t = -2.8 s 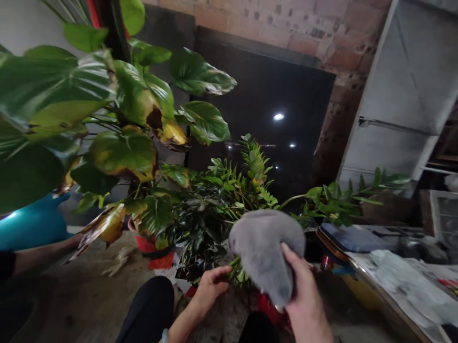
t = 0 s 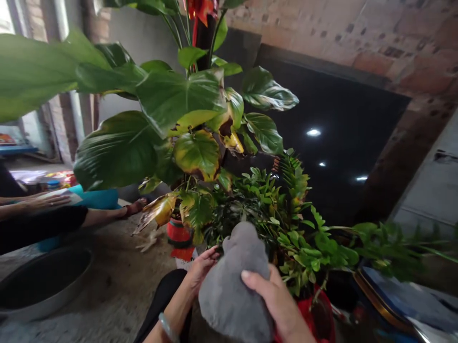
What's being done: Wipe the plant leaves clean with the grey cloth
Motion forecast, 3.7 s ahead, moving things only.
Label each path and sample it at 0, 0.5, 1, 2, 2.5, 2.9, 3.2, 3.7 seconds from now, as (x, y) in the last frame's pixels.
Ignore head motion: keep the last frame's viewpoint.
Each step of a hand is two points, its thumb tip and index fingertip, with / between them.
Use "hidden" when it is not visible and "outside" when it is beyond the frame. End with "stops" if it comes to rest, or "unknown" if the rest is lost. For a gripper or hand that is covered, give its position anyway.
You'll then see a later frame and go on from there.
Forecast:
grey cloth: (236, 284) (228, 302) (195, 259) (230, 211) (245, 231) (248, 276) (256, 235) (281, 221)
left hand: (216, 261)/(218, 248) (196, 240)/(193, 232) (183, 229)/(197, 226) unknown
right hand: (245, 268)/(245, 261) (232, 301)/(238, 299) (208, 243)/(208, 245) (232, 225)/(233, 224) (254, 239)/(252, 234) (261, 269)/(265, 259) (259, 242)/(260, 240) (280, 240)/(281, 236)

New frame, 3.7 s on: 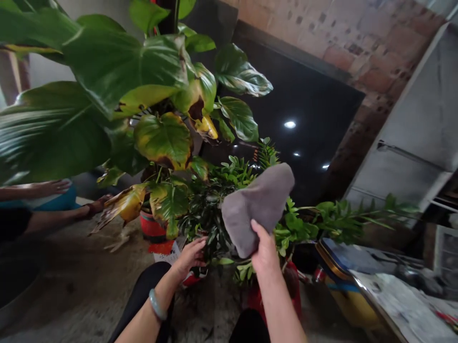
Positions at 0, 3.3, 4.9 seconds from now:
grey cloth: (254, 208) (260, 266) (297, 235)
left hand: (208, 243)/(208, 243) (258, 260)/(261, 263) (290, 231)/(296, 233)
right hand: (253, 225)/(255, 222) (279, 245)/(270, 245) (280, 244)/(273, 242)

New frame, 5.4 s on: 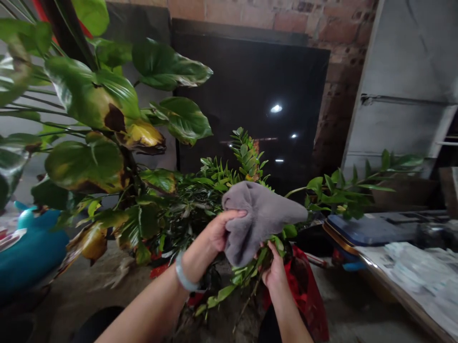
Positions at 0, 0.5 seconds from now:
grey cloth: (256, 219) (229, 226)
left hand: (245, 216)/(251, 218) (215, 225)/(221, 220)

